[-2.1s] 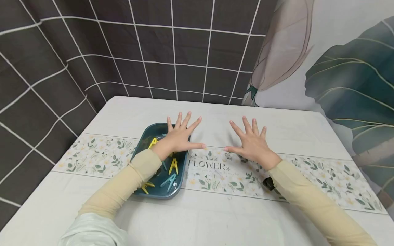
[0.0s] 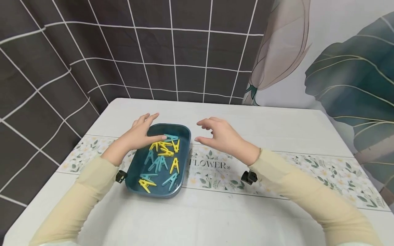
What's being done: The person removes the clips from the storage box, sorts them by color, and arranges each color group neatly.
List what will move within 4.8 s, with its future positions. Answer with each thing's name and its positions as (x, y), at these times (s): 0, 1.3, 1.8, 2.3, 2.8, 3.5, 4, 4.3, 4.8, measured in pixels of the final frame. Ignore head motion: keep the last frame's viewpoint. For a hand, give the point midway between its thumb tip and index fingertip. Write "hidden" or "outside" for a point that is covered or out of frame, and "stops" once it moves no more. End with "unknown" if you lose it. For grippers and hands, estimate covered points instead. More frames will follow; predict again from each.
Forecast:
yellow clothespin: (175, 165) (175, 165) (175, 165) hidden hidden (170, 152) (175, 143) (182, 140) (196, 140)
left hand: (162, 125) (145, 142) (144, 142) stops
right hand: (198, 132) (171, 149) (170, 163) (170, 163) (170, 163) (168, 153) (174, 142) (184, 137) (199, 137)

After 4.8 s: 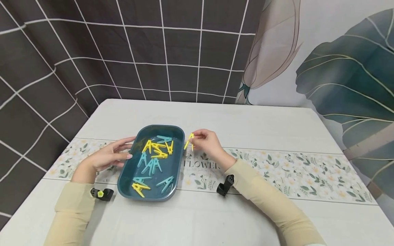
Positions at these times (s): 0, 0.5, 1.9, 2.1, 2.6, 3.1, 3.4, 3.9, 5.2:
yellow clothespin: (190, 141) (195, 147) (197, 150) stops
right hand: (193, 138) (197, 144) (199, 146) (201, 144) (198, 142) (179, 158) (169, 173) (167, 188) (166, 189)

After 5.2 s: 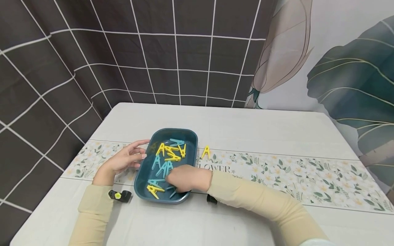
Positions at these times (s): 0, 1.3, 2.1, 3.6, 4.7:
light blue clothespin: (172, 190) (172, 177) (195, 164) (205, 178) (204, 177)
right hand: (176, 190) (173, 178) (196, 162) (207, 177) (205, 168)

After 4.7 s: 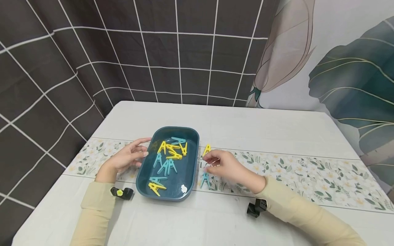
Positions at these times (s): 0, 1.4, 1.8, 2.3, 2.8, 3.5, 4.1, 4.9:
light blue clothespin: (158, 180) (158, 180) (158, 180) (153, 180) (154, 180) (155, 183) (154, 178) (169, 166)
right hand: (206, 166) (153, 180) (154, 184) (157, 183) (159, 184) (156, 185) (154, 179) (170, 170)

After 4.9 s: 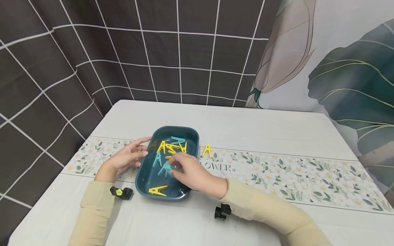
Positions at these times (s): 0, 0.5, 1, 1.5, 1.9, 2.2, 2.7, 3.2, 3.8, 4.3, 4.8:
light blue clothespin: (169, 166) (185, 165) (200, 169) (210, 172) (216, 177) (219, 178) (219, 179) (218, 180) (218, 185) (218, 185) hidden
right hand: (170, 169) (187, 163) (202, 166) (214, 171) (219, 175) (222, 175) (222, 177) (222, 175) (208, 165) (189, 164) (174, 164)

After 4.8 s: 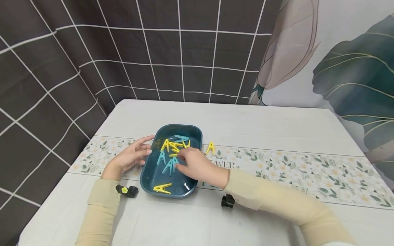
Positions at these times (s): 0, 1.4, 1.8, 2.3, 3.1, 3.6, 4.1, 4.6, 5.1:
light blue clothespin: (175, 163) (171, 165) (168, 168) (166, 170) (167, 165) (169, 160) (185, 155) (201, 157) (216, 162)
right hand: (178, 162) (175, 168) (172, 170) (169, 172) (166, 163) (170, 158) (185, 152) (202, 154) (219, 159)

